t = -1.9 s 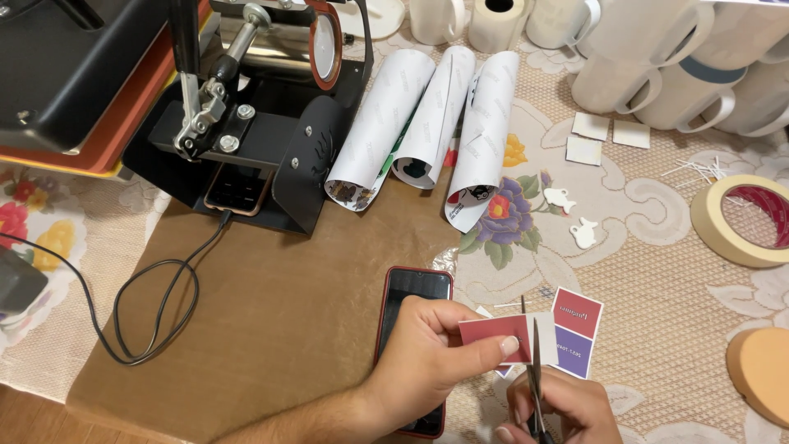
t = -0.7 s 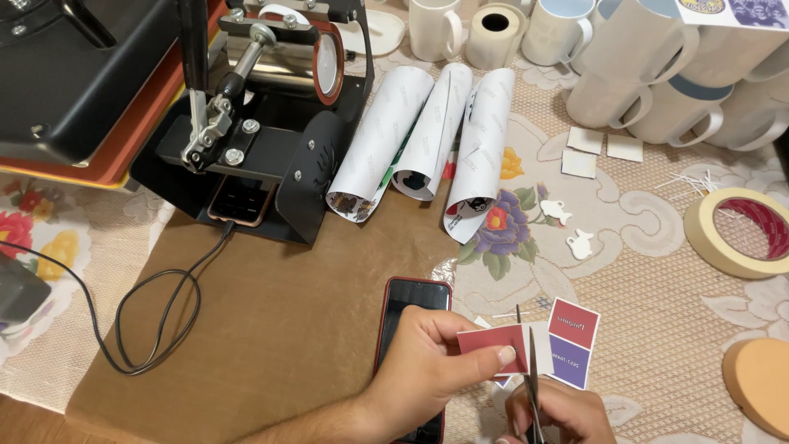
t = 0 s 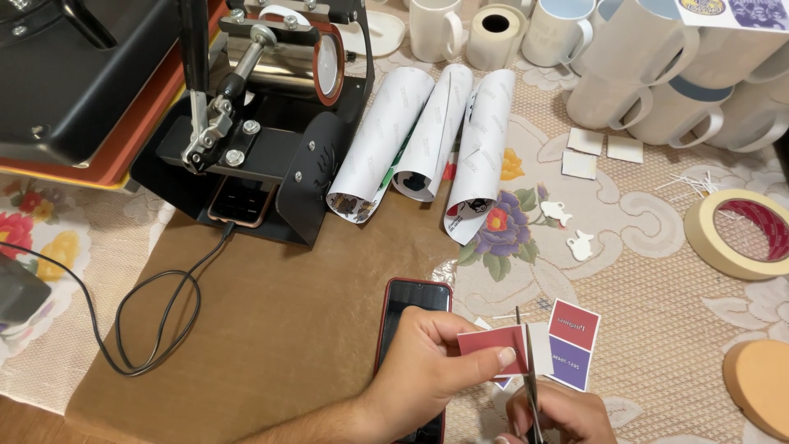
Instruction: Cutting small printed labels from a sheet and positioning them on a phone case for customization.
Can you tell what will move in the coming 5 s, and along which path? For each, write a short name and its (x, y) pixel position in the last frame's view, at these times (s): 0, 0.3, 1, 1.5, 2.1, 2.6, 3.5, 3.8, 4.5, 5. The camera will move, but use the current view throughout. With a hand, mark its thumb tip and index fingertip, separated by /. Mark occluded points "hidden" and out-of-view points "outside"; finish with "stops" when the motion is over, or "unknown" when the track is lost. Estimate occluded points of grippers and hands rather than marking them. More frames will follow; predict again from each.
black-handled scissors: (531, 392) (531, 391) (529, 386) (529, 386) (597, 368) (532, 389) (535, 395) (535, 393) stops
small red label: (494, 352) (494, 351) (492, 350) (492, 349) (519, 365) (486, 333) (498, 350) stops
left hand: (511, 355)/(494, 373) (510, 357)/(497, 370) (508, 354)/(495, 369) (508, 353)/(499, 367) (533, 383)/(537, 366) (499, 340)/(495, 336) (510, 358)/(505, 361) (510, 358)/(508, 359) (510, 357)/(500, 364) (510, 357)/(499, 362)
right hand: (489, 437)/(527, 436) (489, 436)/(527, 437) (490, 432)/(526, 438) (491, 426)/(526, 437) (534, 386)/(570, 398) (523, 442)/(524, 435) (493, 432)/(529, 437) stops

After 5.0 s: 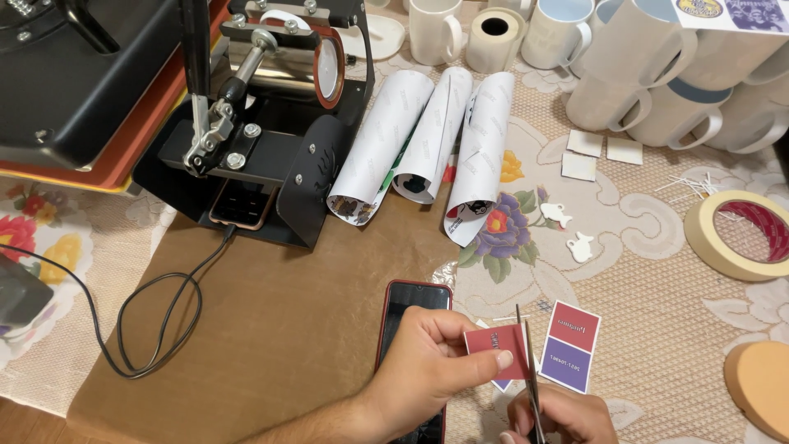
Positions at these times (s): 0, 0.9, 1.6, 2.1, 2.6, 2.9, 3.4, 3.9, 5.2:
black-handled scissors: (533, 390) (530, 387) (530, 387) (593, 373) (546, 387) (526, 386) (524, 380) stops
small red label: (497, 352) (496, 351) (495, 352) (516, 363) (503, 335) (499, 335) stops
left hand: (509, 359)/(498, 365) (508, 359)/(499, 363) (508, 360)/(504, 360) (527, 376)/(530, 367) (505, 339)/(503, 337) (501, 334)/(490, 350) stops
right hand: (493, 433)/(530, 439) (496, 428)/(528, 440) (495, 422)/(527, 440) (533, 387)/(562, 398) (499, 430)/(526, 414) (487, 419)/(515, 420) (488, 411)/(510, 411) (487, 412)/(511, 411) (487, 411)/(513, 418)

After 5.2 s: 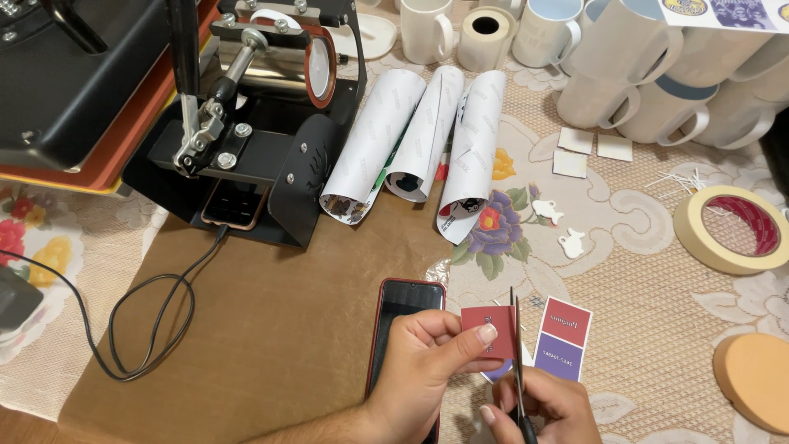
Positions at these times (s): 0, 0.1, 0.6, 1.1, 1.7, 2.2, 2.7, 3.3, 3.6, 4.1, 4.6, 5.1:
black-handled scissors: (518, 375) (518, 375) (518, 375) (541, 366) (620, 287) (599, 300) (692, 272) (602, 348) (598, 363) (634, 339) (631, 341) (575, 390)
small red label: (488, 333) (488, 333) (489, 333) (488, 325) (484, 289) hidden hidden hidden hidden (500, 281) stops
purple printed label: (558, 359) (558, 359) (558, 359) (558, 359) (558, 359) (558, 359) (564, 307) (496, 278) (497, 284) (512, 311) (504, 316) (494, 314)
red label with long lettering: (566, 322) (566, 322) (566, 322) (566, 322) (566, 322) (566, 322) (613, 288) (558, 286) (561, 296) (572, 316) (563, 320) (565, 317)
left hand: (490, 330)/(485, 345) (489, 331)/(487, 345) (490, 330)/(485, 345) (492, 327)/(493, 334) (471, 283)/(497, 275) (521, 291)/(533, 278) (560, 334)/(563, 299) (547, 296)/(541, 299) (551, 300)/(549, 299) (559, 328)/(543, 339) (560, 335)/(561, 325) (564, 332)/(557, 331)
right hand: (481, 408)/(507, 414) (481, 408)/(507, 414) (480, 406)/(506, 412) (498, 386)/(522, 397) (588, 306)/(596, 308) (574, 325)/(587, 323) (638, 301)/(660, 301) (552, 374)/(569, 366) (544, 380)/(561, 380) (579, 338)/(605, 347) (572, 344)/(597, 351) (525, 410)/(543, 392)

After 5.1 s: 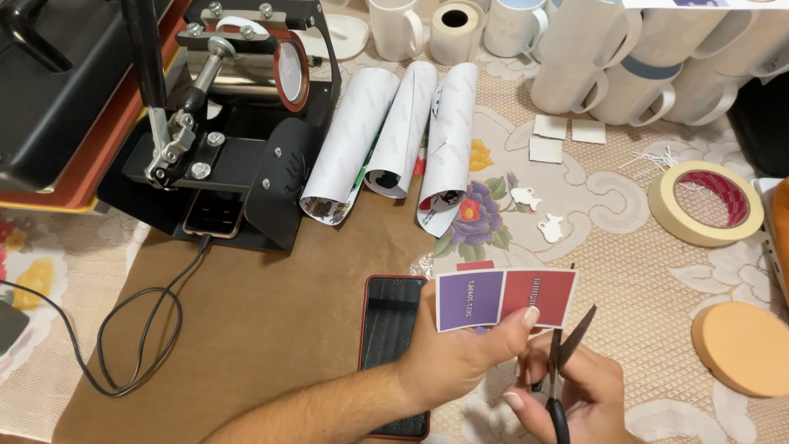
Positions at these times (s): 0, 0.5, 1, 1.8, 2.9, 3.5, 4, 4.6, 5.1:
black-handled scissors: (555, 368) (559, 362) (560, 359) (559, 354) (560, 347) (560, 348) (638, 339) (555, 364) (560, 354)
purple printed label: (470, 300) (475, 305) (477, 306) (477, 302) (478, 298) (477, 298) (511, 302) (529, 285) (538, 297)
red label with long lettering: (538, 297) (542, 303) (544, 303) (543, 299) (542, 296) (541, 296) (573, 309) (608, 293) (615, 304)
left hand: (536, 312)/(530, 311) (540, 316)/(526, 322) (539, 315)/(524, 328) (540, 311)/(520, 332) (541, 310)/(525, 329) (540, 308)/(527, 330) (558, 329)/(555, 316) (540, 310)/(547, 303) (549, 320)/(541, 330)
right hand: (508, 391)/(525, 372) (510, 388)/(536, 382) (509, 386)/(536, 385) (509, 381)/(538, 387) (508, 374)/(539, 385) (508, 371)/(536, 380) (571, 339)/(604, 353) (502, 391)/(519, 362) (508, 383)/(536, 380)

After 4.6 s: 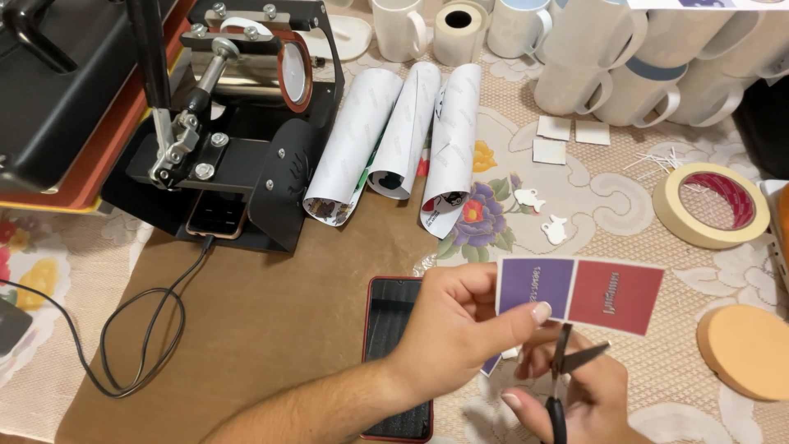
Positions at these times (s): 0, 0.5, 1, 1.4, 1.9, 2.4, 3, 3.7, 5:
black-handled scissors: (560, 366) (565, 357) (662, 330) (573, 354) (562, 357) stops
purple printed label: (535, 287) (544, 300) (542, 302) (516, 279) (540, 304) stops
red label with long lettering: (615, 296) (622, 307) (611, 311) (594, 278) (614, 309) stops
left hand: (546, 313)/(553, 305) (555, 323)/(546, 333) (554, 322)/(562, 309) (527, 292)/(519, 293) (552, 316)/(522, 331) stops
right hand: (507, 394)/(524, 364) (512, 385)/(541, 383) (592, 320)/(612, 335) (524, 387)/(545, 359) (510, 391)/(536, 381) (511, 389)/(540, 384) (510, 390)/(539, 385) (509, 389)/(539, 386) (517, 374)/(539, 385)

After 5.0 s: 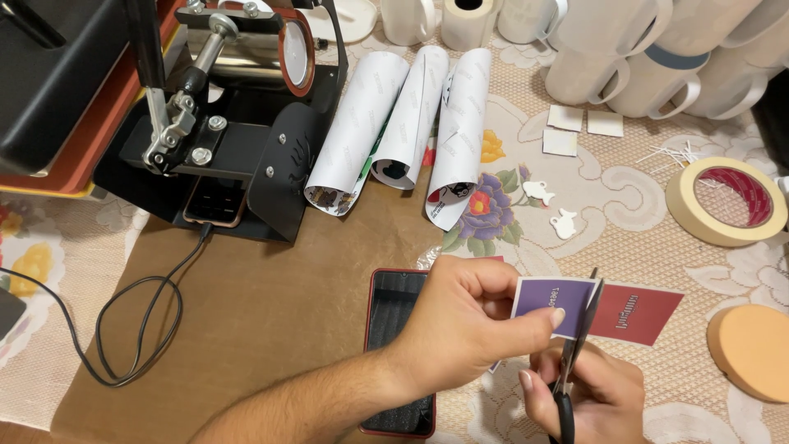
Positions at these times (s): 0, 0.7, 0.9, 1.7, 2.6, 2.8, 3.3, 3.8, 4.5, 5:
black-handled scissors: (570, 353) (571, 352) (571, 353) (637, 351) (564, 355) (566, 354) stops
purple printed label: (551, 306) (551, 307) (551, 306) (553, 324) (544, 296) stops
red label with long lettering: (632, 313) (632, 310) (632, 310) hidden (562, 332) stops
left hand: (564, 320)/(533, 333) (559, 318)/(515, 333) (560, 318)/(519, 336) (547, 334)/(525, 343) (552, 299)/(525, 306) (553, 301)/(526, 307) (557, 305)/(524, 313) stops
right hand: (522, 373)/(544, 385) (524, 373)/(543, 384) (525, 372)/(538, 373) (574, 352)/(600, 366) (513, 377)/(542, 385) stops

